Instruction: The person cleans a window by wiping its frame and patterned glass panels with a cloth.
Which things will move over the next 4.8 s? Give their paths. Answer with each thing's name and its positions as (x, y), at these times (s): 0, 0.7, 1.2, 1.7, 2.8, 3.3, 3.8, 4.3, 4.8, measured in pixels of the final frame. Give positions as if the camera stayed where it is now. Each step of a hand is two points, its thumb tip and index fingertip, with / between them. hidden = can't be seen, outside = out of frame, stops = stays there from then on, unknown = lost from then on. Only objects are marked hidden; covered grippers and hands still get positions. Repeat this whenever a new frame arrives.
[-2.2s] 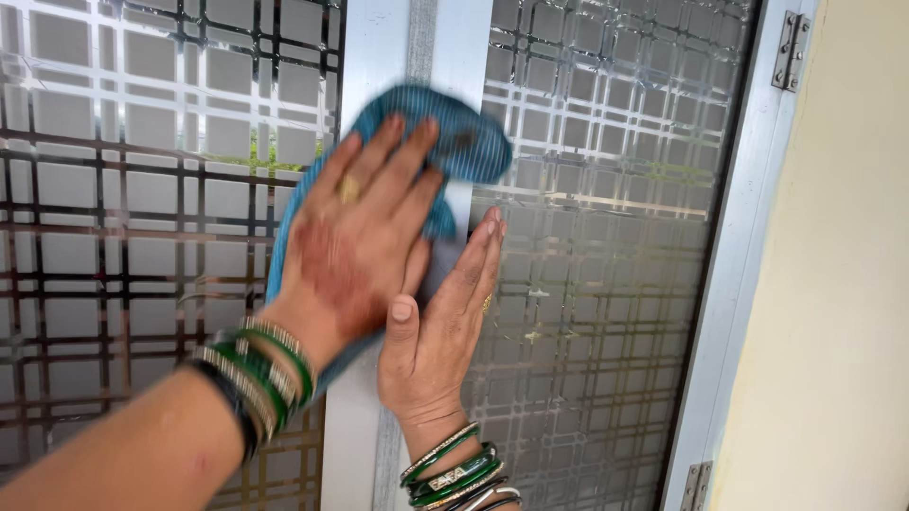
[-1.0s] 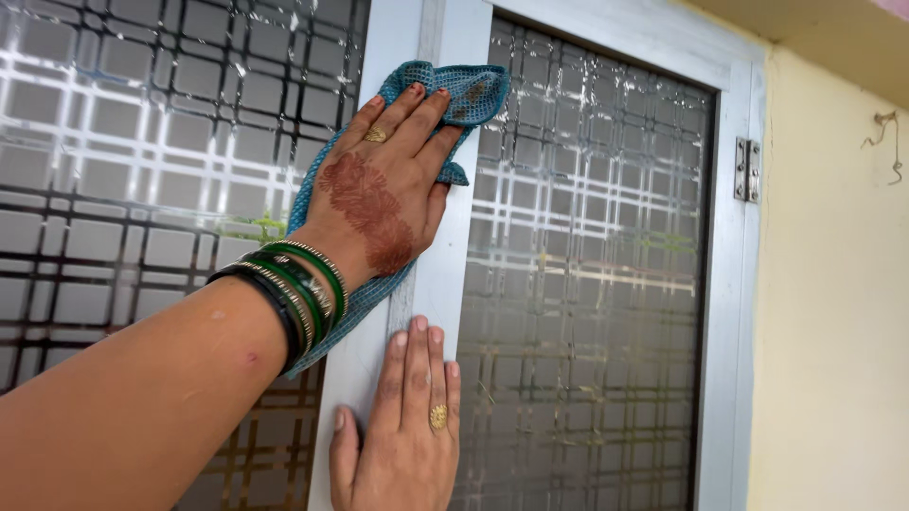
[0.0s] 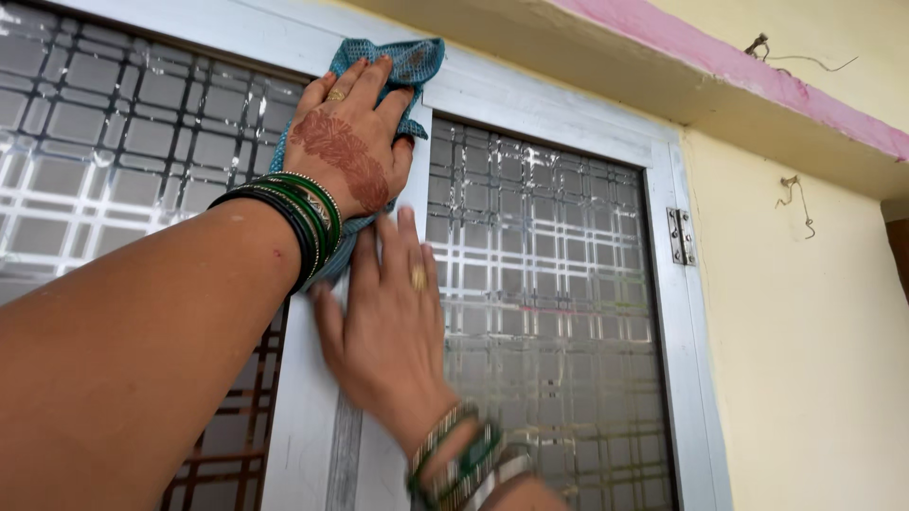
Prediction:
blue cleaning cloth: (364, 128) (351, 170) (338, 357) (323, 456) outside outside outside outside outside
left hand: (402, 137)/(401, 84) (398, 156)/(412, 108) (391, 379)/(404, 312) (358, 494)/(382, 418) outside outside outside outside outside
right hand: (318, 298)/(367, 232) (380, 248)/(426, 187) (364, 340)/(395, 277) (321, 357)/(331, 292) outside outside outside outside outside

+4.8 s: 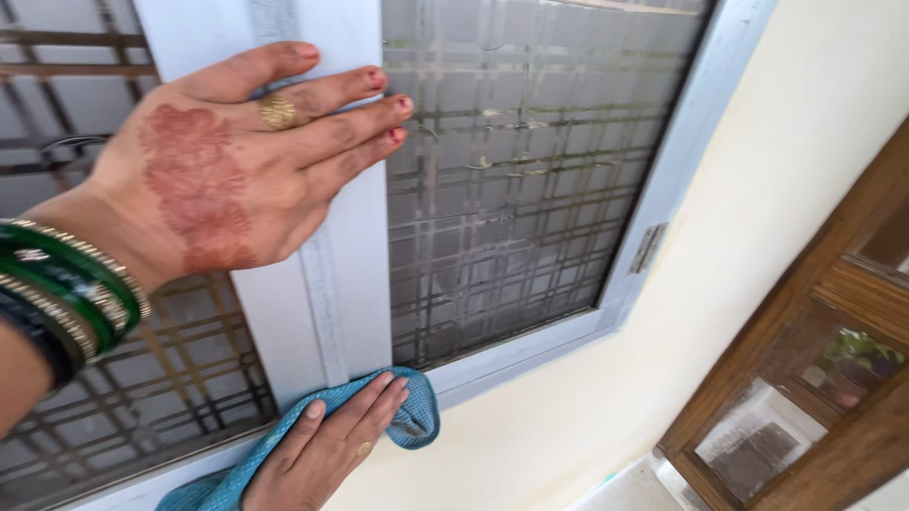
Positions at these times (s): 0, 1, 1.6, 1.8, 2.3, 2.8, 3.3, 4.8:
blue cleaning cloth: (320, 433) (359, 345) (399, 383) (430, 384) (521, 350) (441, 278) outside outside
left hand: (319, 168)/(381, 119) (320, 190)/(387, 125) (383, 235)/(384, 121) (358, 224)/(328, 87) (368, 229)/(332, 101) (376, 220)/(341, 105) (373, 223)/(346, 117) outside
right hand: (323, 400)/(389, 380) (331, 331)/(399, 294) (372, 384)/(398, 353) (401, 383)/(420, 355) (511, 336)/(546, 307) (417, 301)/(427, 237) outside outside

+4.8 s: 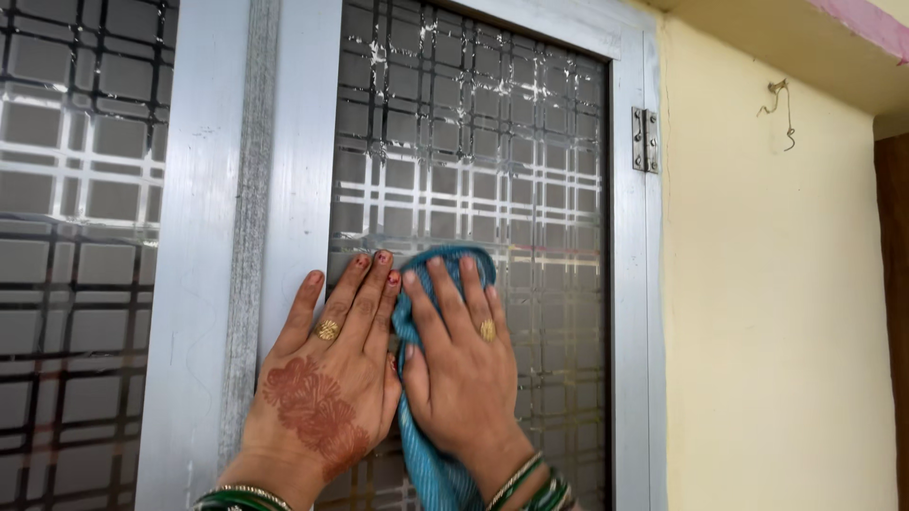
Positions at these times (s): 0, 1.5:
blue cleaning cloth: (438, 362) (402, 209)
left hand: (392, 360)/(392, 275) (409, 363)/(362, 270)
right hand: (415, 346)/(414, 272) (364, 165)/(347, 93)

